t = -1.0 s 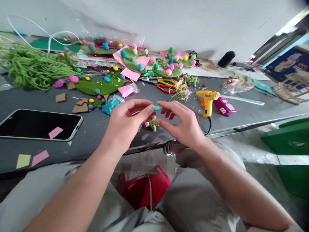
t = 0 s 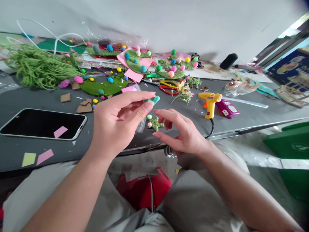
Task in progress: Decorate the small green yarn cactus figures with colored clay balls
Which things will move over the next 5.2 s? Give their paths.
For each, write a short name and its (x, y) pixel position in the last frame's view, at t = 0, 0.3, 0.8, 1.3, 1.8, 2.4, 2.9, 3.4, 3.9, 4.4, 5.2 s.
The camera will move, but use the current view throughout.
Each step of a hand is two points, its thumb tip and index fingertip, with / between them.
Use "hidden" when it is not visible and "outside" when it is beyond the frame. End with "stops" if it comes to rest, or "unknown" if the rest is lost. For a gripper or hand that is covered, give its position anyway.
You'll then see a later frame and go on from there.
teal clay lump: (154, 100) (157, 103) (152, 102) (160, 111) (162, 116) (162, 114) (163, 114) (162, 113) (164, 112) (165, 112) (160, 117)
left hand: (157, 103)/(154, 95) (159, 103)/(156, 96) (155, 98)/(148, 96) (162, 105)/(159, 106) (167, 114)/(161, 112) (163, 111)/(160, 109) (166, 113)/(161, 111) (164, 112)/(160, 110) (166, 113)/(160, 112) (166, 115)/(160, 112) (169, 120)/(162, 112)
right hand: (158, 136)/(154, 114) (162, 123)/(161, 109) (170, 125)/(170, 92) (163, 124)/(163, 100) (164, 118)/(160, 117) (164, 114)/(161, 111) (163, 116)/(157, 111) (167, 111)/(161, 106) (167, 111)/(163, 107) (170, 106)/(167, 106) (168, 109)/(166, 107)

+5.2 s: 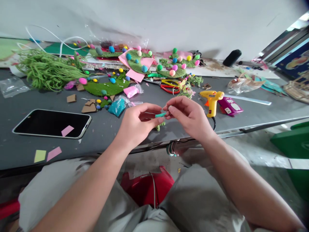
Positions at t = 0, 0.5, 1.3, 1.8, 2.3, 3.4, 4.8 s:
left hand: (169, 119)/(162, 111) (169, 120)/(162, 109) (168, 121)/(165, 116) (166, 120)/(165, 114) (165, 118)/(164, 113) stops
right hand: (168, 108)/(167, 106) (161, 118)/(162, 114) (161, 115)/(163, 114) (164, 112)/(166, 115) (171, 104)/(169, 104) (173, 103)/(171, 100) (169, 103)/(167, 108)

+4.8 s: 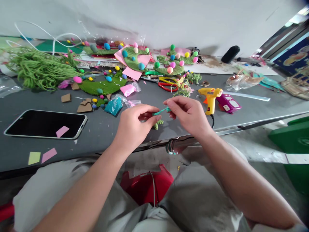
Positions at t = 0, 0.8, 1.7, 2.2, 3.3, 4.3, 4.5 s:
teal clay lump: (159, 112) (156, 112) (151, 110) (141, 107) (128, 104) (125, 111) hidden
small teal clay ball: hidden hidden (177, 98) hidden (167, 104) (166, 101) hidden
left hand: (160, 116)/(159, 111) (160, 115)/(158, 111) (155, 103)/(155, 103) (146, 100)/(148, 96) (136, 107)/(137, 104) (125, 95)/(131, 87) (129, 87)/(145, 89)
right hand: (167, 101)/(164, 106) (179, 94)/(180, 92) (171, 100)/(171, 99) (178, 90)/(176, 94) (166, 101)/(162, 108) (164, 104)/(161, 100) (155, 112)/(147, 106)

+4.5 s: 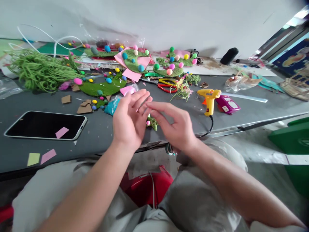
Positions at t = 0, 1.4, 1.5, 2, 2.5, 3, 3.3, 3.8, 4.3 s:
small teal clay ball: hidden (130, 119) (125, 126) hidden hidden hidden hidden (130, 118) (128, 121)
left hand: (129, 89)/(144, 90) (105, 92)/(134, 90) (107, 92)/(134, 90) (124, 95)/(142, 92) (115, 94)/(143, 93) (113, 93)/(142, 91) (110, 92)/(138, 88) (106, 92)/(136, 87) (110, 92)/(137, 87)
right hand: (154, 113)/(146, 107) (132, 153)/(127, 116) (131, 162)/(124, 121) (135, 160)/(127, 121) (134, 153)/(128, 117) (135, 158)/(127, 121) (136, 159)/(125, 123) (135, 146)/(127, 115) (137, 150)/(128, 118)

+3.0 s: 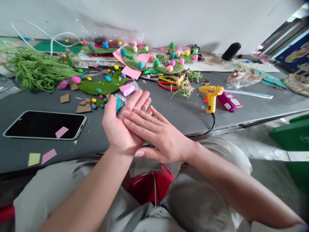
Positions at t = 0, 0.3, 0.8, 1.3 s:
left hand: (111, 91)/(141, 89) (108, 90)/(137, 85) (104, 90)/(135, 85) (108, 90)/(136, 85)
right hand: (135, 158)/(127, 120) (136, 159)/(124, 122) (136, 146)/(127, 114) (137, 150)/(127, 117)

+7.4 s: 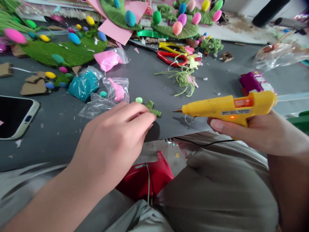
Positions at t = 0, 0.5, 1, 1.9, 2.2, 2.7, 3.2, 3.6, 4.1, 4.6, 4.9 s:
teal clay lump: (103, 94) (103, 94) (103, 94) (103, 94) (103, 94) (103, 94) (103, 94) (103, 94) (102, 96) (70, 62) (114, 79)
small teal clay ball: hidden hidden (151, 121) (150, 119) (149, 120) (147, 122) (147, 107) (143, 107) stops
yellow hot glue gun: (233, 111) (250, 97) (256, 81) (239, 79) (249, 75) stops
small green yarn cactus figure: (150, 109) (150, 109) (150, 109) (150, 109) (150, 109) (145, 113) (153, 99) (134, 101) stops
left hand: (149, 126)/(155, 122) (147, 125)/(154, 123) (141, 131)/(150, 117) (140, 133)/(149, 114) (139, 134)/(148, 115) (119, 122)/(121, 120) (122, 127)/(121, 133) (21, 60)/(53, 70) (94, 98)/(101, 93) (58, 59)/(66, 59) (122, 92)/(118, 63)
right hand: (210, 126)/(215, 129) (221, 109)/(222, 113) (237, 81)/(228, 90) (235, 88)/(235, 92) (238, 98)/(248, 114) (156, 120)/(154, 115) (159, 110)/(165, 110) (154, 69)/(183, 101) (128, 89)/(129, 96) (124, 79)/(126, 77) (101, 77)/(110, 76)

